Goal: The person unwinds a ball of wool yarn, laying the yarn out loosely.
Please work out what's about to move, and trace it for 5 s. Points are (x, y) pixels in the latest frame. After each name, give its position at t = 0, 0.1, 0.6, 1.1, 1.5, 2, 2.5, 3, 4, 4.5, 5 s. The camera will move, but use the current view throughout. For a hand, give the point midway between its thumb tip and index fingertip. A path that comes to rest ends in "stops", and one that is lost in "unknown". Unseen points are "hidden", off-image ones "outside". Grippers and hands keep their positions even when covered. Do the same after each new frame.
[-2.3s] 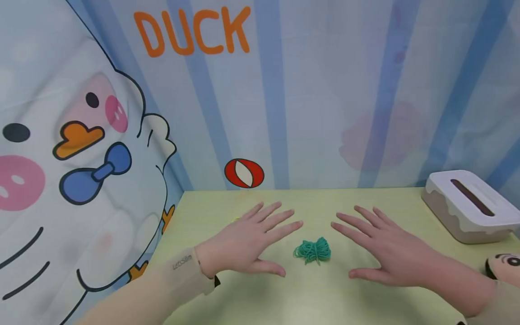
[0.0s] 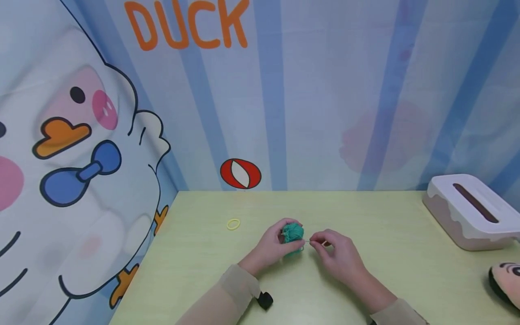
right hand: (307, 236) (308, 236) (313, 236) (323, 236) (331, 234) (340, 233) (349, 232) (358, 233) (368, 238) (327, 235) (295, 239)

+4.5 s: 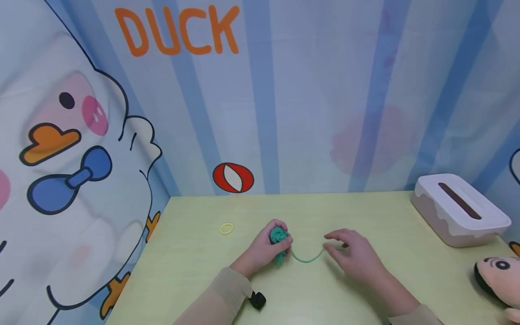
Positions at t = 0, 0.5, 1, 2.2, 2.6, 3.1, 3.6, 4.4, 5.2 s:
right hand: (320, 236) (289, 241) (289, 242) (323, 234) (336, 232) (350, 230) (356, 236) (292, 244) (324, 230)

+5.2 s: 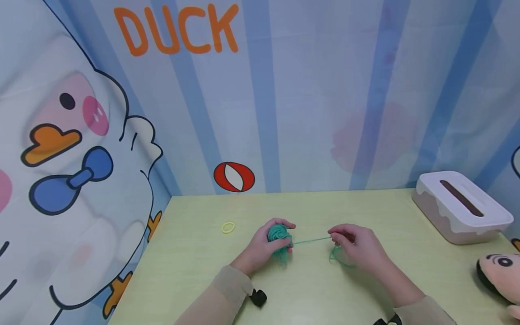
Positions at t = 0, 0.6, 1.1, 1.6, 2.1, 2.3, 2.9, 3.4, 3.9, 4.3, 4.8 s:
right hand: (325, 228) (353, 225) (354, 234) (308, 229) (297, 236) (308, 232) (337, 225) (358, 225) (352, 235) (304, 229) (300, 231)

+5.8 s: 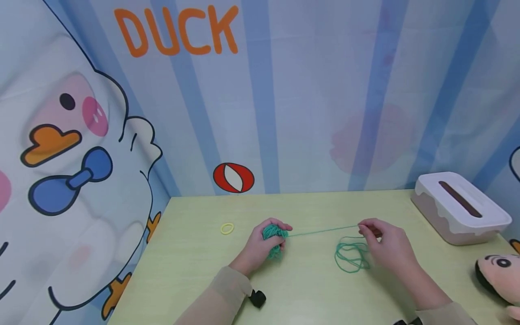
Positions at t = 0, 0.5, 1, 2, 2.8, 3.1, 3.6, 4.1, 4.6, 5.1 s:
right hand: (351, 222) (366, 228) (353, 232) (292, 233) (327, 227) (337, 227) (352, 230) (356, 232) (325, 225) (290, 234)

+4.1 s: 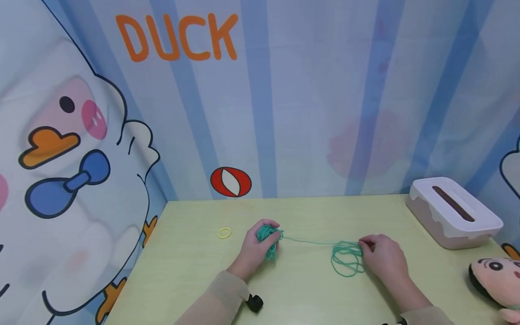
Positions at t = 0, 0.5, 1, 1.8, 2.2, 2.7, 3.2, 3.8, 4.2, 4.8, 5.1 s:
right hand: (353, 236) (321, 228) (287, 237) (323, 229) (338, 228) (354, 234) (359, 238) (296, 234) (294, 235) (337, 228) (354, 229)

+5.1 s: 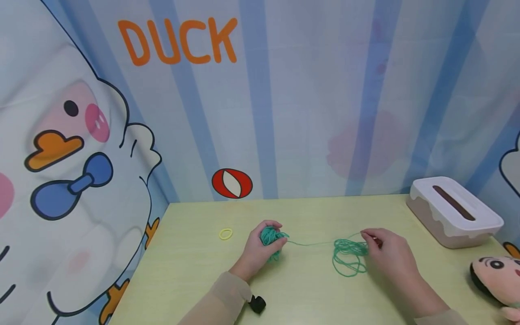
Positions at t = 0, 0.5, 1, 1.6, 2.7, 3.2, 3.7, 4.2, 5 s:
right hand: (355, 229) (360, 238) (310, 231) (298, 238) (358, 228) (359, 237) (308, 231) (291, 236) (337, 224)

